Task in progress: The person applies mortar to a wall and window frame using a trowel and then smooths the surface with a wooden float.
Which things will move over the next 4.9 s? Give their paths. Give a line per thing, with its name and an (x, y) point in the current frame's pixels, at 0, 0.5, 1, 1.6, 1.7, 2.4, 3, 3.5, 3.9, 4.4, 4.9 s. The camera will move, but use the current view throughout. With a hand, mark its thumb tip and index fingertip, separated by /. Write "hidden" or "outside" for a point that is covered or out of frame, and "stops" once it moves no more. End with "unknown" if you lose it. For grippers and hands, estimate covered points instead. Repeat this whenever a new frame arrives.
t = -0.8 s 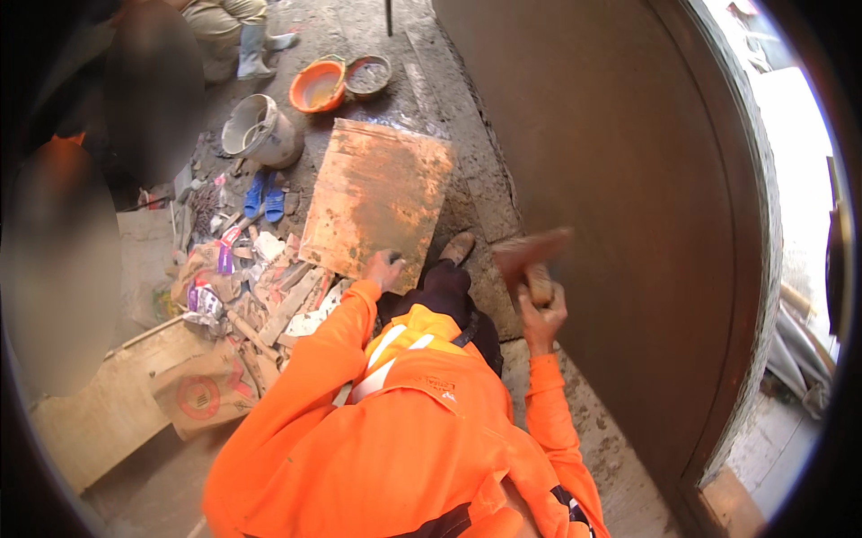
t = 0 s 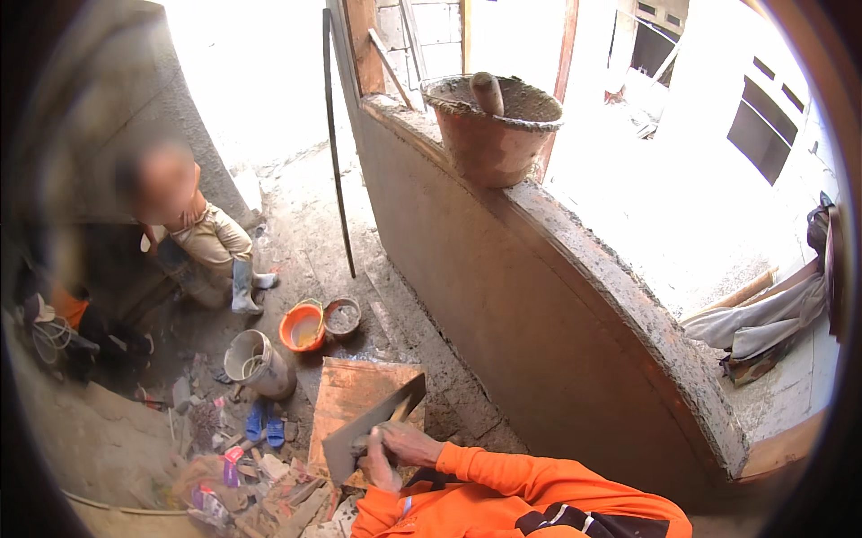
wooden plastering float: (374, 429) (380, 421) (341, 360) (374, 152) (383, 157) (455, 274) (571, 382) (534, 372) (470, 341) (414, 325) (675, 449)
pointed metal trowel with wooden handle: (488, 98) (488, 98) (544, 121) (531, 119) (539, 123) (685, 297) outside outside (720, 319) (528, 107) (553, 120)
left hand: (373, 433)/(380, 429) (354, 435)/(368, 434) (338, 351)/(342, 352) (404, 133)/(396, 136) (413, 135)/(404, 137) (466, 293)/(461, 279) (563, 399)/(565, 387) (530, 389)/(531, 379) (483, 381)/(472, 371) (445, 361)/(431, 352) (617, 507)/(649, 479)
right hand: (387, 449)/(377, 429) (479, 224)/(476, 179) (556, 128)/(578, 128) (553, 126)/(545, 116) (559, 130)/(552, 119) (723, 370)/(744, 331) unknown

